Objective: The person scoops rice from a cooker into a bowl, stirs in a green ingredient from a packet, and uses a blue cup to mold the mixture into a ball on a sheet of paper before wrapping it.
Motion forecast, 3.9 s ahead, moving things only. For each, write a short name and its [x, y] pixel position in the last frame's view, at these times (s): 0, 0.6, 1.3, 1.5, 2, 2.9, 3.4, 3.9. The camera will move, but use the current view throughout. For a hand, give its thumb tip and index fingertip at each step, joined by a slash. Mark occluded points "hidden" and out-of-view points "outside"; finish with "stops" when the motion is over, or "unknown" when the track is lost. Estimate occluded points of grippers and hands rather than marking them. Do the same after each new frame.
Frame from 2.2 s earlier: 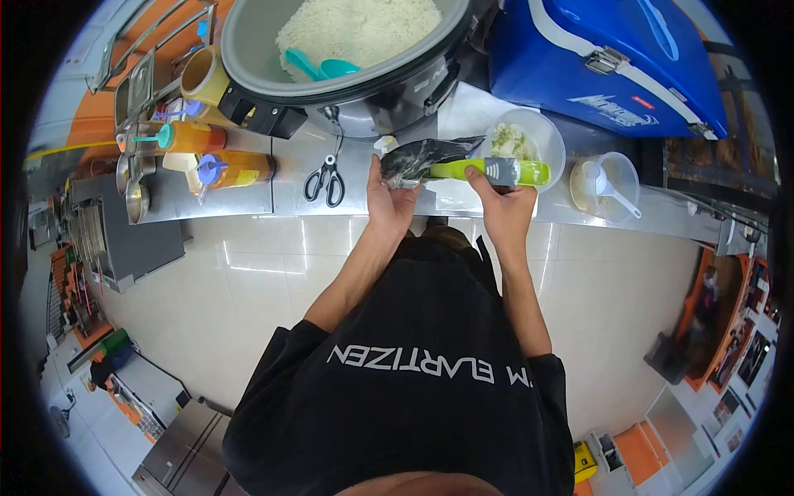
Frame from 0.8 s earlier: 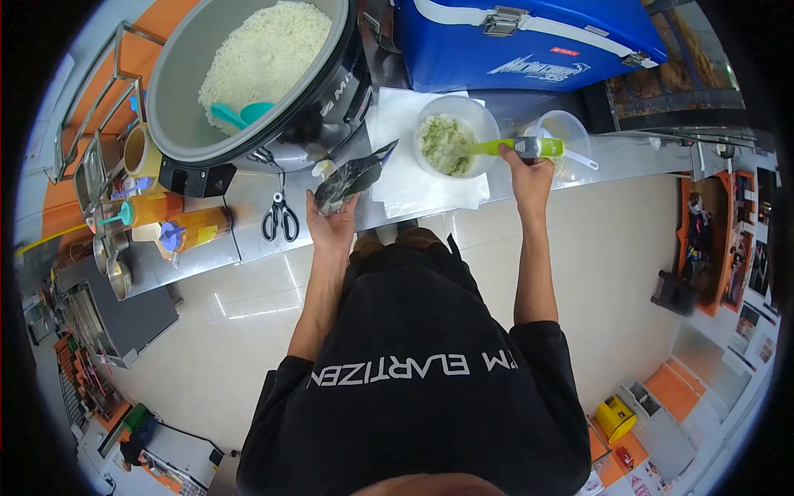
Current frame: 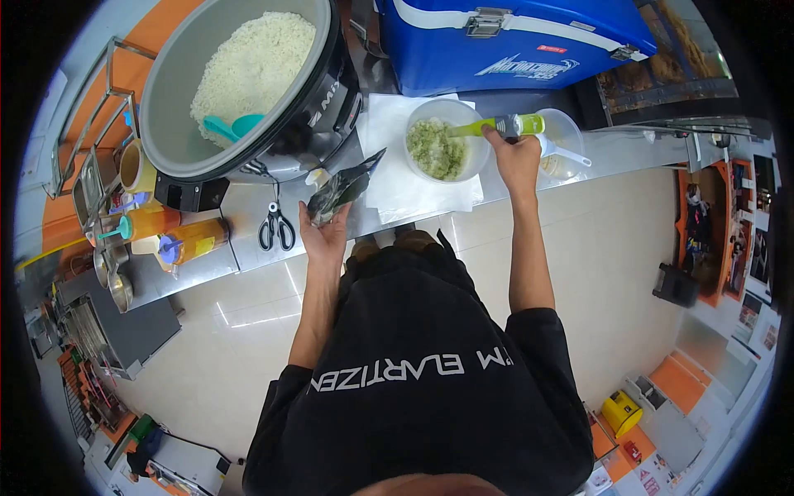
silver foil packet: [340, 188] [338, 187] [268, 275] [209, 304] [144, 282] [145, 274] stops
lime green measuring spoon: [486, 126] [490, 138] [534, 138] [444, 162] [105, 268] [128, 261] [140, 264] [140, 264]
right hand: [482, 135]/[489, 139] [485, 138]/[496, 137] [503, 141]/[516, 136] [391, 194]/[402, 188] [102, 287]/[102, 280] [124, 306]/[129, 287] [142, 255]/[134, 228] outside

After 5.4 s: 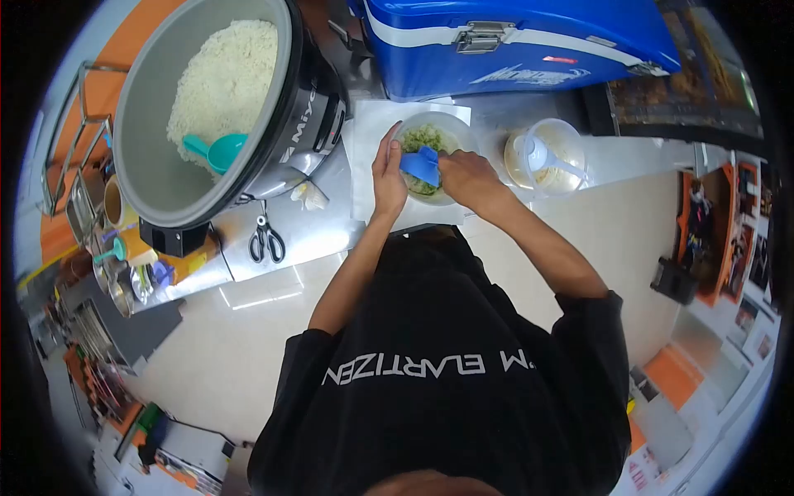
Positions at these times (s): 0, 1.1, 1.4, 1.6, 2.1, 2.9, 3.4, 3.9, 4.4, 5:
clear plastic bowl of seasoned rice: [434, 156] [436, 168] [435, 171] [440, 171] [437, 174] [438, 174] [443, 175] [442, 176] [446, 174] [447, 171]
blue plastic scoop cup: [423, 165] [428, 187] [438, 154] [445, 179] [442, 154] [446, 152] [452, 192] [448, 159] [455, 181] [442, 162]
left hand: [394, 138]/[400, 123] [400, 140]/[411, 129] [406, 142]/[415, 131] [405, 140]/[414, 130] [408, 140]/[419, 130] [409, 142]/[422, 133] [411, 144]/[422, 135] [410, 149]/[419, 136] stops
right hand: [447, 172]/[443, 166] [451, 186]/[446, 180] [464, 172]/[460, 150] [468, 189]/[468, 180] [462, 176]/[462, 159] [461, 182]/[465, 153] [474, 196]/[464, 181] [470, 187]/[471, 159] [479, 198]/[473, 192] [461, 187]/[464, 157]

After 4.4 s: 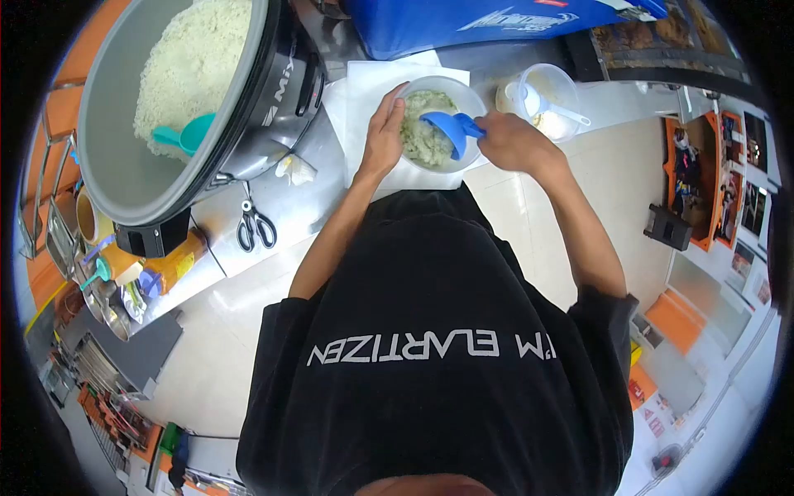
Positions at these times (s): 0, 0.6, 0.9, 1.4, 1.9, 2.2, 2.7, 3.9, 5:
blue plastic scoop cup: [452, 130] [435, 112] [452, 105] [436, 111] [433, 145] [456, 118] [430, 143] [426, 110] [426, 134]
left hand: [398, 96]/[407, 85] [399, 101]/[406, 90] [398, 100]/[405, 88] [405, 103]/[413, 92] [405, 103]/[414, 88] [408, 102]/[418, 88] [408, 98]/[418, 86] [405, 108]/[400, 91] [393, 112]/[382, 90]
right hand: [483, 143]/[474, 139] [459, 135]/[459, 104] [475, 130]/[469, 99] [464, 133]/[446, 104] [454, 149]/[453, 142] [478, 137]/[474, 116] [454, 144]/[448, 131] [451, 130]/[453, 117] [450, 144]/[447, 137]

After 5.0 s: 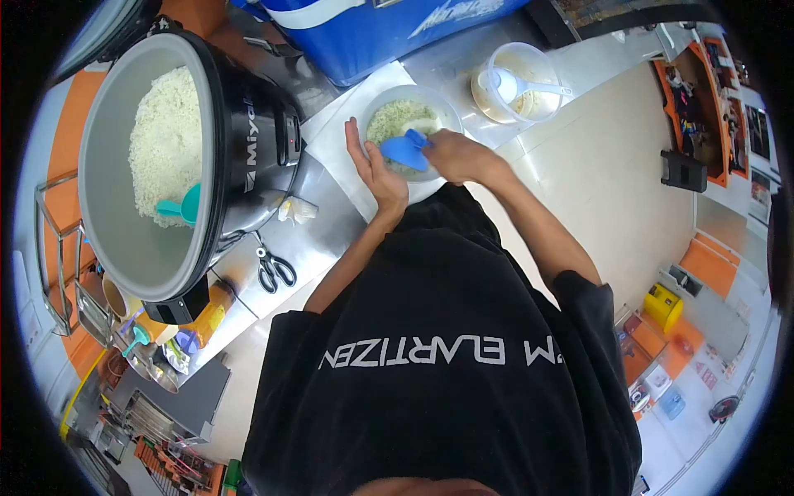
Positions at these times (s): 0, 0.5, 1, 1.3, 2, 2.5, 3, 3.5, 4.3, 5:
clear plastic bowl of seasoned rice: [413, 133] [407, 136] [410, 146] [417, 150] [411, 156] [411, 156] [415, 172] [417, 184] [390, 182] [393, 188]
blue plastic scoop cup: [407, 150] [406, 121] [424, 161] [404, 152] [412, 129] [417, 165] [410, 191] [426, 182] [372, 179] [397, 187]
left hand: [366, 141]/[351, 120] [362, 129]/[367, 108] [373, 119]/[384, 105] [381, 119]/[392, 108] [393, 115]/[408, 106] [398, 110]/[410, 106] [418, 123]/[432, 130] [404, 112]/[437, 137] [318, 156]/[369, 142] [347, 163]/[376, 147]
right hand: [432, 154]/[429, 148] [433, 139]/[423, 119] [442, 153]/[434, 143] [433, 156]/[422, 138] [449, 147]/[429, 120] [443, 163]/[430, 143] [437, 192]/[421, 170] [447, 183]/[444, 166] [398, 186]/[392, 166] [413, 185]/[412, 164]

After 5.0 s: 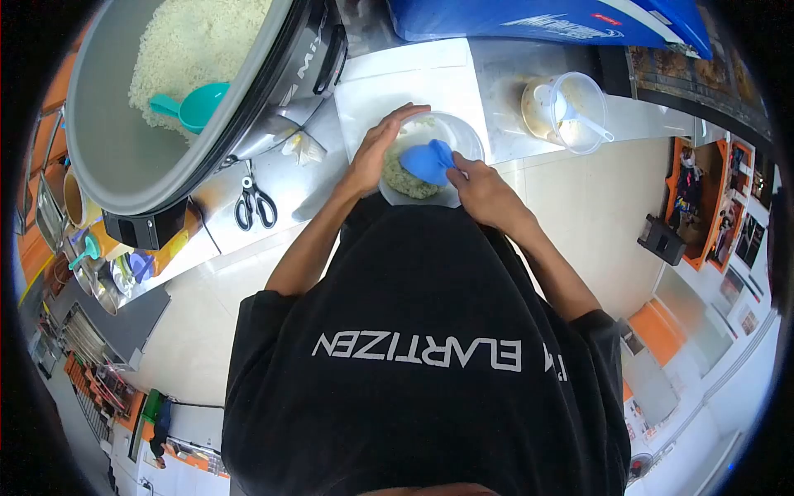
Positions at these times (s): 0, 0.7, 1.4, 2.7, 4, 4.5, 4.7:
blue plastic scoop cup: [429, 161] [418, 138] [399, 143] [428, 133] [458, 180] [438, 138] [431, 154]
left hand: [395, 117]/[427, 113] [405, 73]/[438, 103] [418, 72]/[445, 111] [410, 54]/[451, 100] [466, 73]/[467, 121] stops
right hand: [450, 165]/[452, 144] [450, 159]/[439, 131] [421, 174]/[404, 145] [456, 143]/[454, 126] [474, 177]/[465, 159] [472, 162]/[463, 133] [450, 173]/[448, 148]

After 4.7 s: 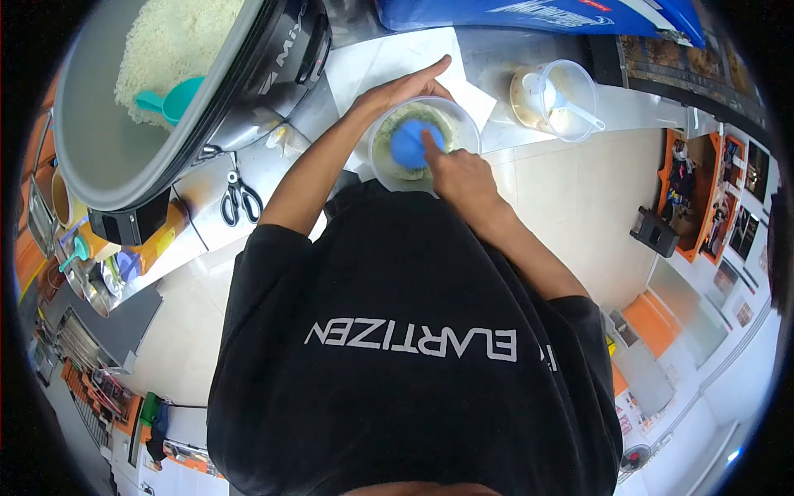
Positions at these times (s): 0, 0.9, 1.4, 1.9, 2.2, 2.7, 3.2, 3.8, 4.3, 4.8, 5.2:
clear plastic bowl of seasoned rice: [424, 146] [422, 143] [422, 144] [422, 146] [422, 146] [423, 143] [423, 142] [428, 138] [466, 108] [548, 103] [547, 102]
blue plastic scoop cup: [417, 143] [399, 144] [412, 151] [415, 138] [428, 128] [406, 152] [413, 148] [434, 145] [480, 138] [576, 121] [584, 102]
left hand: [447, 62]/[455, 114] [418, 51]/[446, 99] [419, 54]/[450, 104] [419, 54]/[448, 104] [426, 60]/[448, 107] [410, 55]/[442, 97] [412, 57]/[444, 97] [399, 99]/[399, 88] [423, 80]/[411, 70] [535, 72]/[521, 61] [520, 80]/[499, 72]
right hand: [437, 161]/[434, 136] [434, 157]/[433, 138] [446, 157]/[441, 130] [443, 170]/[420, 139] [451, 148]/[430, 117] [435, 155]/[432, 140] [441, 150]/[437, 136] [475, 159]/[472, 144] [543, 112]/[540, 96] [616, 133]/[588, 120] [580, 125]/[581, 106]

